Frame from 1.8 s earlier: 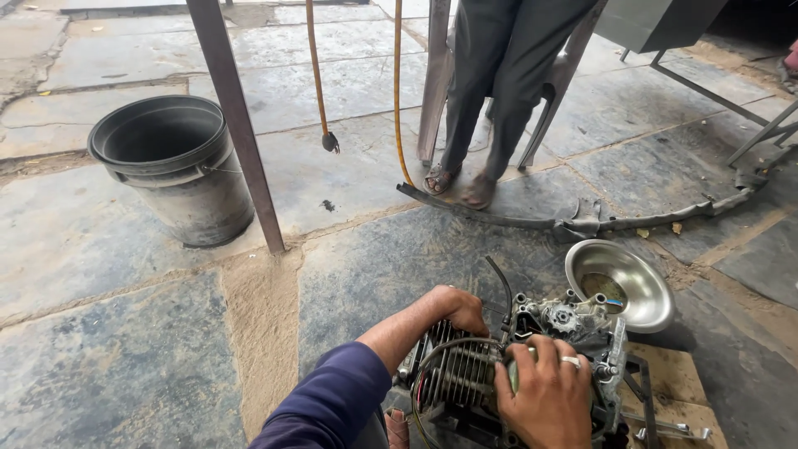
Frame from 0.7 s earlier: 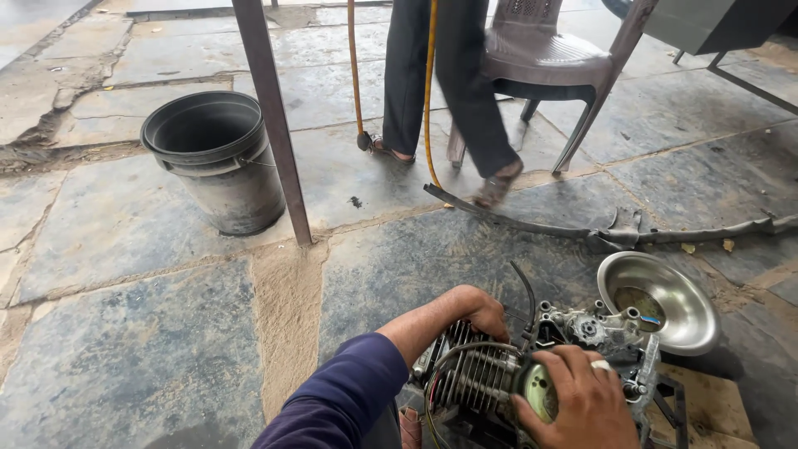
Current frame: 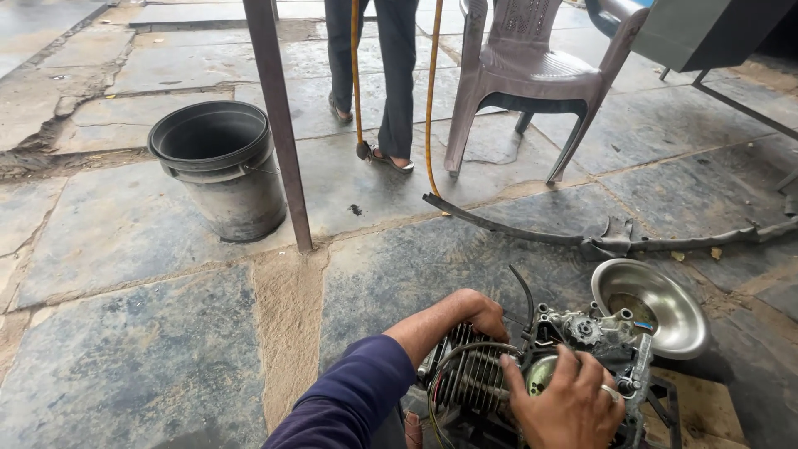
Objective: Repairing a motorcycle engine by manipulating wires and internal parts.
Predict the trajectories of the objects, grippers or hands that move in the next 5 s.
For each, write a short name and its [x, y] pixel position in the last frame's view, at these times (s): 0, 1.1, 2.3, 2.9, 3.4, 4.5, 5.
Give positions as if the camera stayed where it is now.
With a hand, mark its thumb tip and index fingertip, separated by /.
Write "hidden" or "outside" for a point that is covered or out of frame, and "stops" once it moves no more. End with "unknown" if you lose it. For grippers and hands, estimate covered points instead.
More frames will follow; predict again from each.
right hand: [510, 362]/[567, 347] [520, 401]/[529, 351] [509, 373]/[548, 347] [523, 418]/[511, 371] [512, 359]/[551, 353] [513, 398]/[527, 353] [508, 353]/[556, 347]

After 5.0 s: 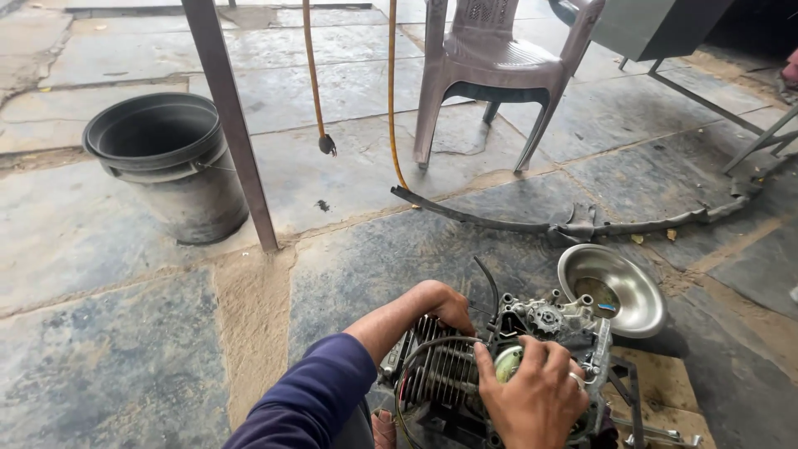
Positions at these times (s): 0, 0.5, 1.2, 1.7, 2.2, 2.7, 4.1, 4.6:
right hand: [482, 349]/[528, 338] [488, 404]/[490, 357] [486, 405]/[479, 362] [482, 356]/[530, 337] [487, 400]/[497, 348] [482, 354]/[536, 335] [476, 379]/[507, 340] [466, 387]/[495, 344]

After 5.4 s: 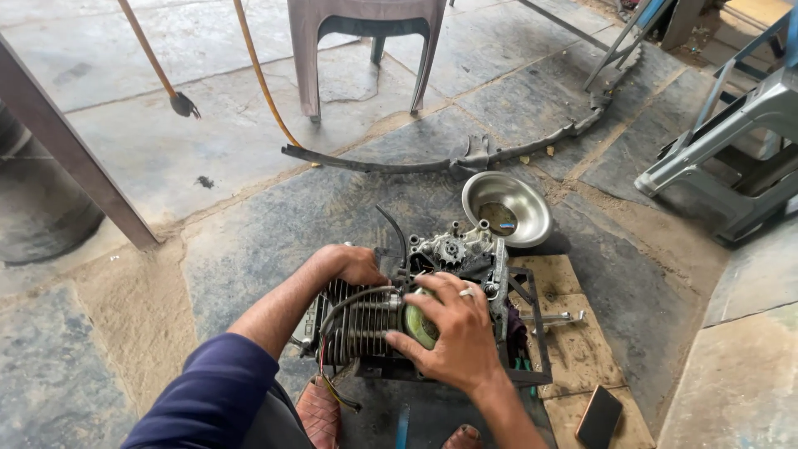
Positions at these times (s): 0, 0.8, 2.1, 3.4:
right hand: [389, 342]/[409, 302] [393, 322]/[435, 282] [398, 355]/[401, 319] [405, 295]/[431, 278]

